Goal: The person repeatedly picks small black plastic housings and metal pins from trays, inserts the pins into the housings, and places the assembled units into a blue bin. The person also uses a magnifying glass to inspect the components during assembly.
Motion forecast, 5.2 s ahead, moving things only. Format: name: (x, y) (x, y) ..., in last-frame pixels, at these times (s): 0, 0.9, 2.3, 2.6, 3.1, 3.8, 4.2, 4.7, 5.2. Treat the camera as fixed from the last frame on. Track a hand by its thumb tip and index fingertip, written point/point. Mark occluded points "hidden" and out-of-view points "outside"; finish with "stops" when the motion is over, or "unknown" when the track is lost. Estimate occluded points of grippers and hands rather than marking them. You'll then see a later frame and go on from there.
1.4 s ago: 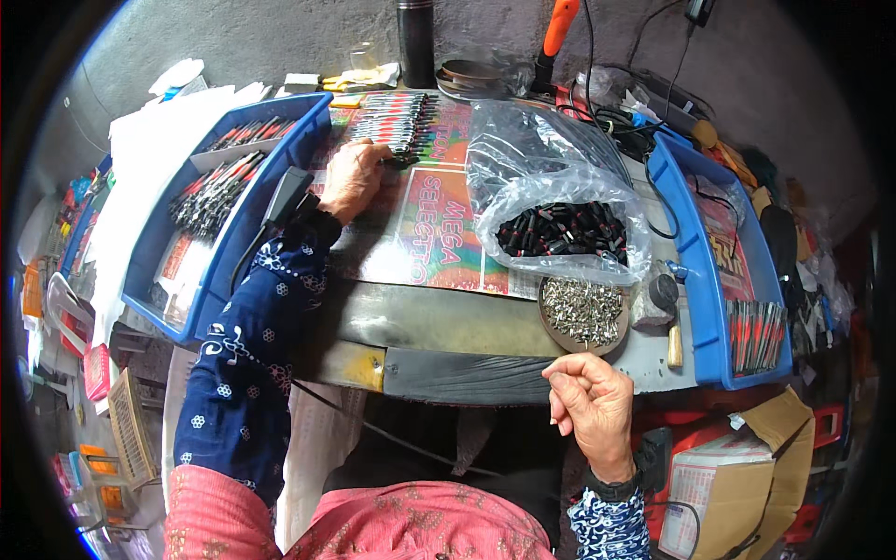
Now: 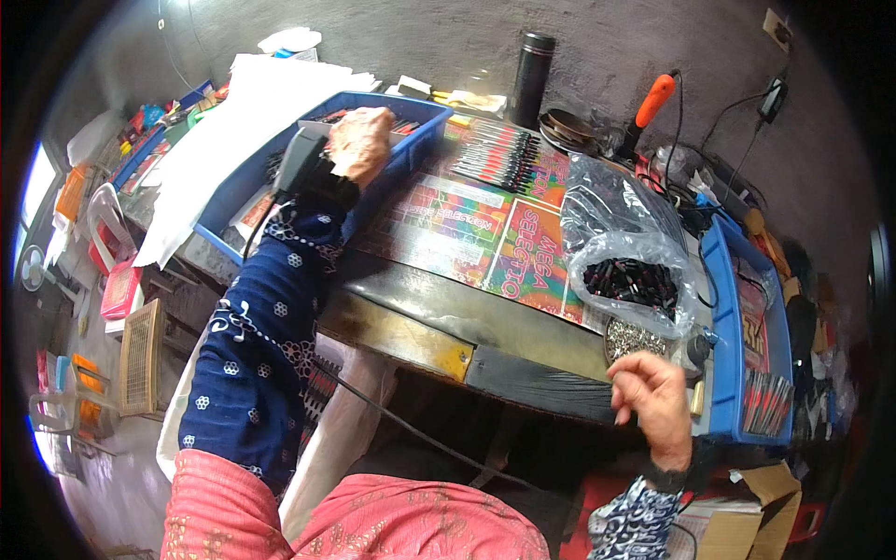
metal compass leg with thumbscrew: hidden hidden (559, 408) (561, 426) (550, 451) (558, 448) (561, 446) (605, 403) (634, 355)
red and gray pointed compass leg: hidden hidden (640, 423) (594, 443) (571, 451) (568, 451) (568, 451) (609, 406) (639, 360)
left hand: (382, 131)/(389, 125) (340, 130)/(333, 134) (568, 405)/(568, 390) (564, 433)/(564, 420) (564, 440)/(570, 432) (569, 443)/(571, 439) (572, 440)/(573, 438) (622, 390)/(620, 387) (658, 340)/(651, 334)
right hand: (618, 374)/(611, 375) (770, 351)/(769, 355) (633, 418)/(640, 418) (572, 455)/(586, 420) (546, 459)/(579, 401) (544, 458)/(577, 403) (544, 456)/(577, 402) (588, 411)/(613, 350) (625, 354)/(636, 298)

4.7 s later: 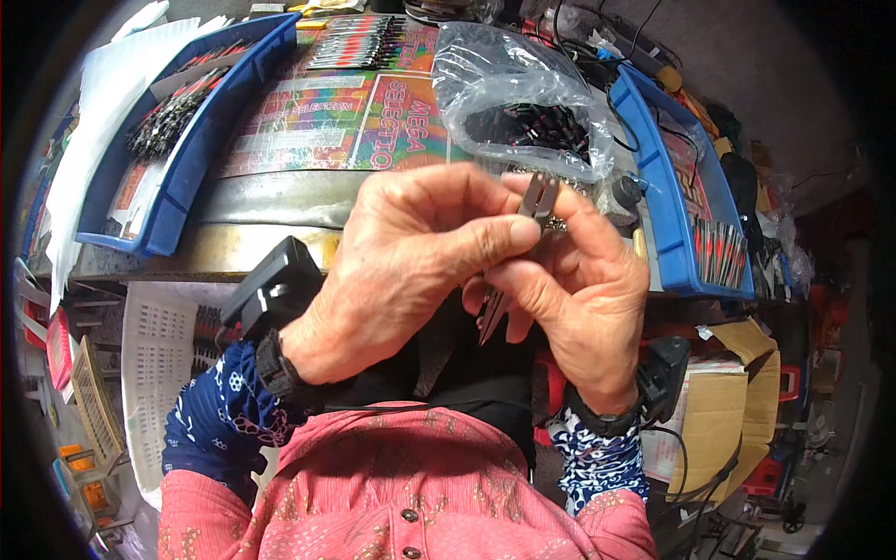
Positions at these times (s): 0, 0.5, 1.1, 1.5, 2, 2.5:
metal compass leg with thumbscrew: (511, 249) (532, 173) (470, 273) (467, 277) (467, 281) (488, 288)
red and gray pointed compass leg: (521, 256) (542, 183) (478, 279) (475, 284) (474, 289) (500, 284)
left hand: (528, 225)/(527, 225) (559, 144)/(549, 145) (485, 240)/(480, 244) (480, 241)/(480, 255) (479, 252)/(476, 258) (487, 298)/(489, 287)
right hand: (492, 266)/(507, 184) (516, 174)/(518, 108) (456, 274)/(455, 225) (455, 270)/(455, 238) (459, 278)/(458, 233) (501, 276)/(496, 265)

